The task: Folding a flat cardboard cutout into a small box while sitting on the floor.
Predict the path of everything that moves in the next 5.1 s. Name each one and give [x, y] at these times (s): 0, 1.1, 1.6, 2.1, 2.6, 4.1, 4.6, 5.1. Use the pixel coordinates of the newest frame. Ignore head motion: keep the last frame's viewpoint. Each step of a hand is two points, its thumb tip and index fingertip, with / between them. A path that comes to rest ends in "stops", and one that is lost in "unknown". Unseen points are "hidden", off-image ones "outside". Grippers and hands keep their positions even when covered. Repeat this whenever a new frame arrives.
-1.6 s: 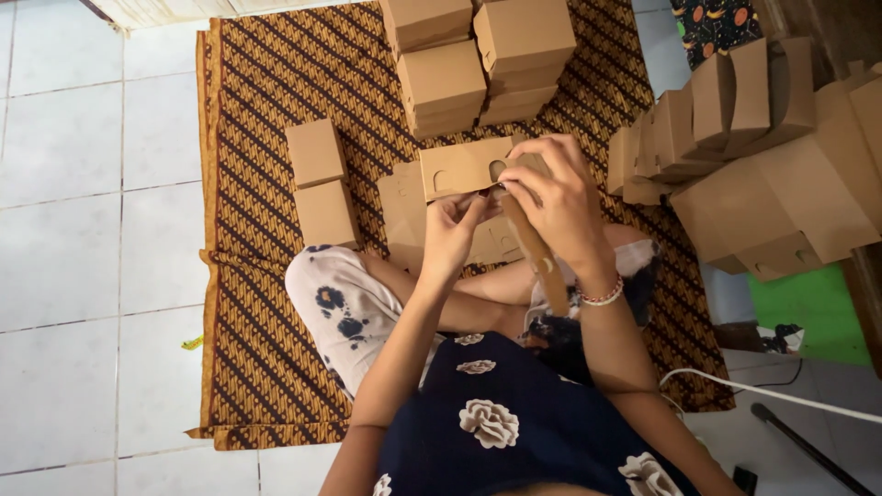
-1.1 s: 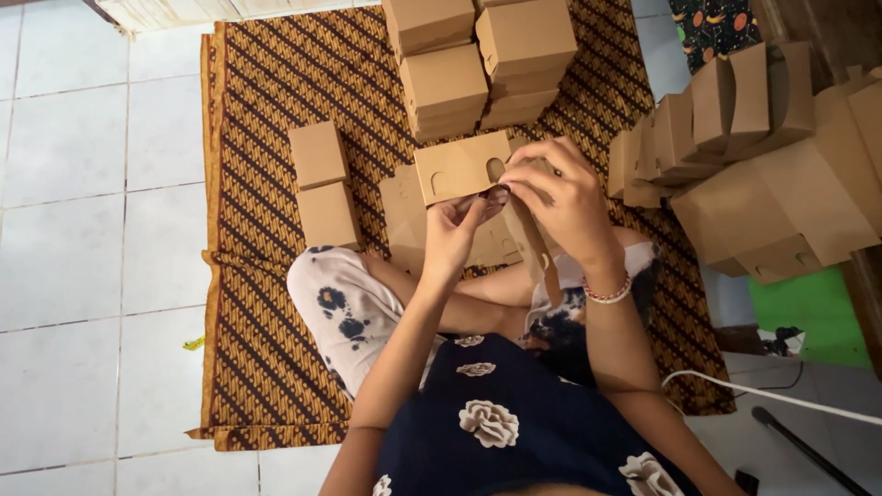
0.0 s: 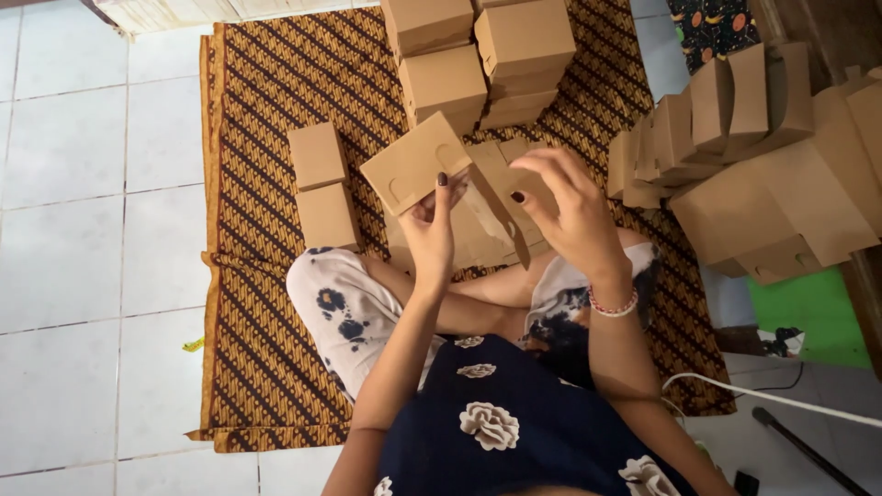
brown cardboard box with scalloped lid: [441, 186] [461, 202] [478, 192] [455, 211] [452, 219] [448, 219] [444, 216] [439, 214]
left hand: [447, 178]/[445, 164] [449, 194]/[436, 178] [509, 212]/[513, 218] [512, 210]/[514, 206] [498, 201]/[503, 191] [488, 199]/[490, 190] [487, 199]/[491, 192] [479, 198]/[483, 191]
right hand: [515, 192]/[508, 168] [502, 169]/[524, 175] [494, 183]/[510, 185] [499, 170]/[513, 179] [492, 175]/[501, 166] [487, 186]/[500, 162] [488, 176]/[498, 166] [492, 167]/[498, 170]

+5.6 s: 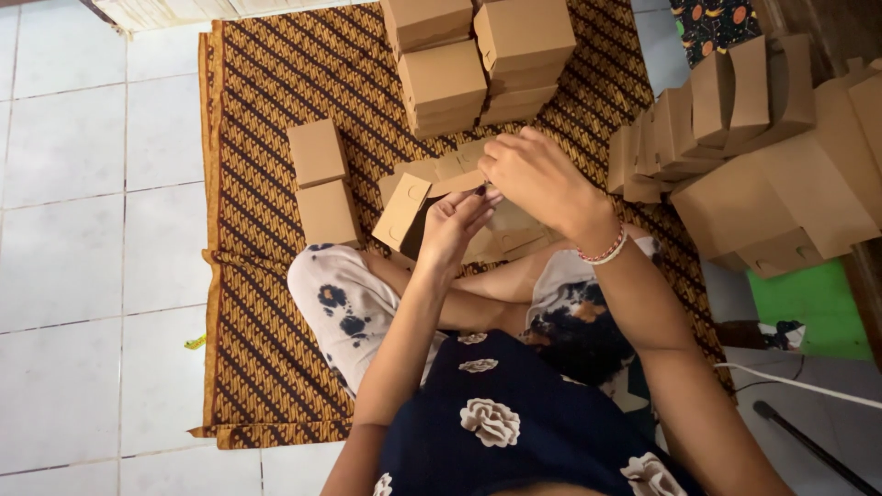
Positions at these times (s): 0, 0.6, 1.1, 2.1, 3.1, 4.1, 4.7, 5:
brown cardboard box with scalloped lid: [438, 211] [468, 199] stops
left hand: [481, 198]/[484, 191] [461, 187]/[466, 181] [467, 191]/[473, 184] [468, 194]/[467, 197] [473, 202]/[474, 207] [478, 205]/[486, 195] [473, 197]/[476, 206] [470, 193]/[474, 202]
right hand: [495, 163]/[494, 166] [513, 192]/[511, 187] [496, 186]/[492, 174] [496, 186]/[490, 180] [505, 189]/[500, 190] [497, 190]/[490, 180] [499, 191]/[492, 193] [496, 191]/[491, 193]

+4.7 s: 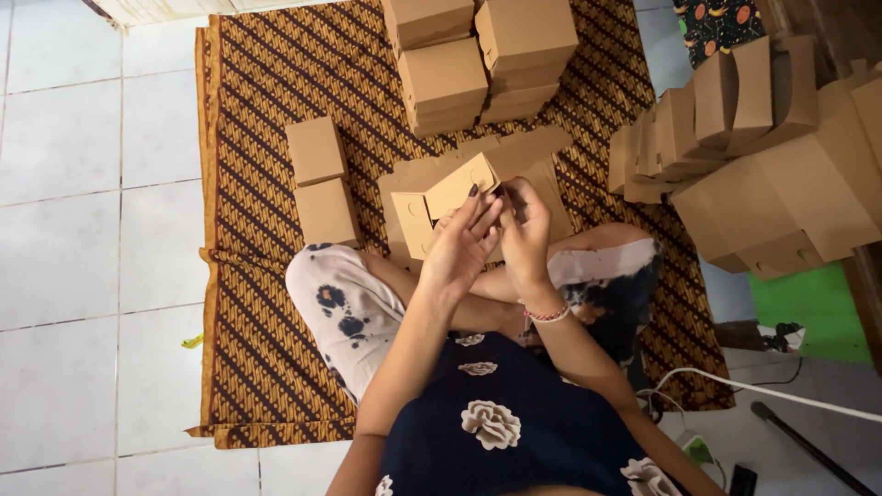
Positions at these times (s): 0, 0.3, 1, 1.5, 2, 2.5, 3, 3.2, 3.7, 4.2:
brown cardboard box with scalloped lid: [469, 196] [470, 195] [470, 202] [472, 211] [477, 218] [492, 218] [487, 209] [486, 209] [483, 204] [477, 203]
left hand: [473, 197]/[476, 206] [470, 193]/[474, 202] [440, 198]/[434, 201] [413, 199]/[409, 197] [390, 197]/[394, 195] [436, 198]/[454, 191] [484, 196]/[492, 198] [486, 199]/[486, 203] [501, 203]/[483, 185] [500, 209]/[497, 187]
right hand: [500, 192]/[492, 193] [497, 191]/[492, 194] [555, 189]/[567, 177] [556, 190]/[562, 178] [564, 183]/[562, 186] [549, 173]/[545, 177] [524, 186]/[518, 190] [526, 185]/[520, 188] [536, 179]/[534, 182] [521, 188]/[527, 188]

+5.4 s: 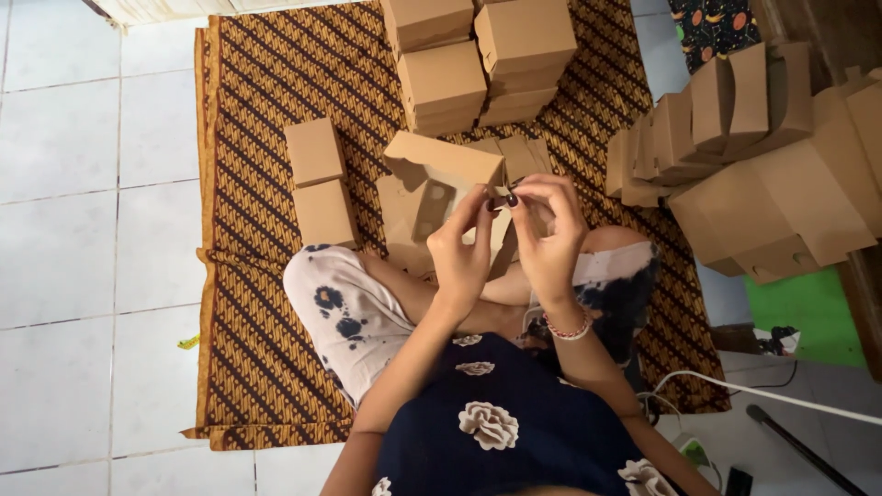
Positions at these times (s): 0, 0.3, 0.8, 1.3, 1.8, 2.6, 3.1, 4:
brown cardboard box with scalloped lid: [462, 197] [466, 197] [482, 196] [502, 192] [495, 203] [493, 201] [475, 206] [451, 206]
left hand: [486, 206]/[485, 183] [487, 209]/[482, 182] [505, 212]/[505, 184] [357, 204]/[350, 170] [402, 251]/[419, 205] [390, 242]/[422, 227] [390, 214]/[422, 196] [389, 204]/[414, 190]
right hand: [512, 193]/[512, 189] [511, 193]/[513, 193] [503, 199]/[535, 150] [587, 159]/[593, 128] [575, 166]/[588, 143] [590, 187]/[593, 160] [557, 219]/[555, 196] [526, 215]/[509, 195]

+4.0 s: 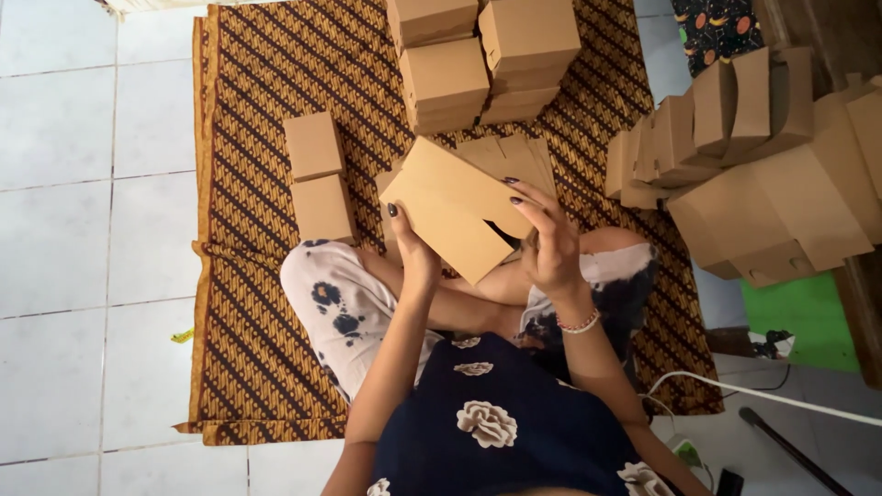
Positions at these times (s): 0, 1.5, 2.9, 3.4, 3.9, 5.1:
brown cardboard box with scalloped lid: [455, 207] [451, 219] [439, 85] [427, 75] [437, 56] [437, 56]
left hand: [391, 204]/[417, 189] [394, 222]/[381, 183] [342, 240]/[346, 226] [349, 233]/[353, 229] [352, 233]/[357, 227] [356, 236]/[359, 231]
right hand: [530, 218]/[514, 197] [497, 247]/[500, 236] [464, 110]/[475, 119] [442, 88]/[466, 111] [449, 75]/[467, 95] [520, 221]/[550, 199]

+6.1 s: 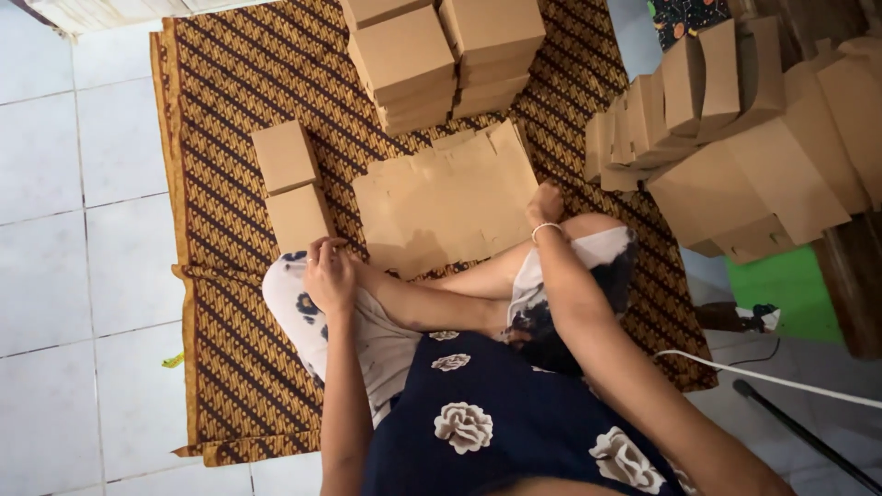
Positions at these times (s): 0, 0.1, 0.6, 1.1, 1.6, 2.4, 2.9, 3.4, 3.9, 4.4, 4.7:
flat brown cardboard cutout: [445, 200] [445, 200] [444, 199] [438, 201] [425, 189] [393, 256] [417, 294] [437, 263] [434, 240] [411, 237] [396, 247]
left hand: [343, 253]/[345, 247] [344, 252]/[346, 248] [344, 253]/[347, 248] [343, 254]/[345, 250] [353, 249]/[349, 228] [376, 250]/[347, 203] [395, 298]/[409, 246] [387, 259]/[389, 212] [405, 240]/[398, 270] [389, 237]/[382, 219] [364, 228]/[380, 233]
right hand: [545, 193]/[547, 188] [542, 198]/[542, 195] [533, 196]/[537, 188] [529, 202]/[524, 183] [511, 209]/[503, 186] [445, 282]/[419, 240] [496, 203]/[487, 165] [501, 198]/[497, 200] [494, 203]/[490, 210] [472, 223]/[464, 228] [458, 236]/[449, 238]

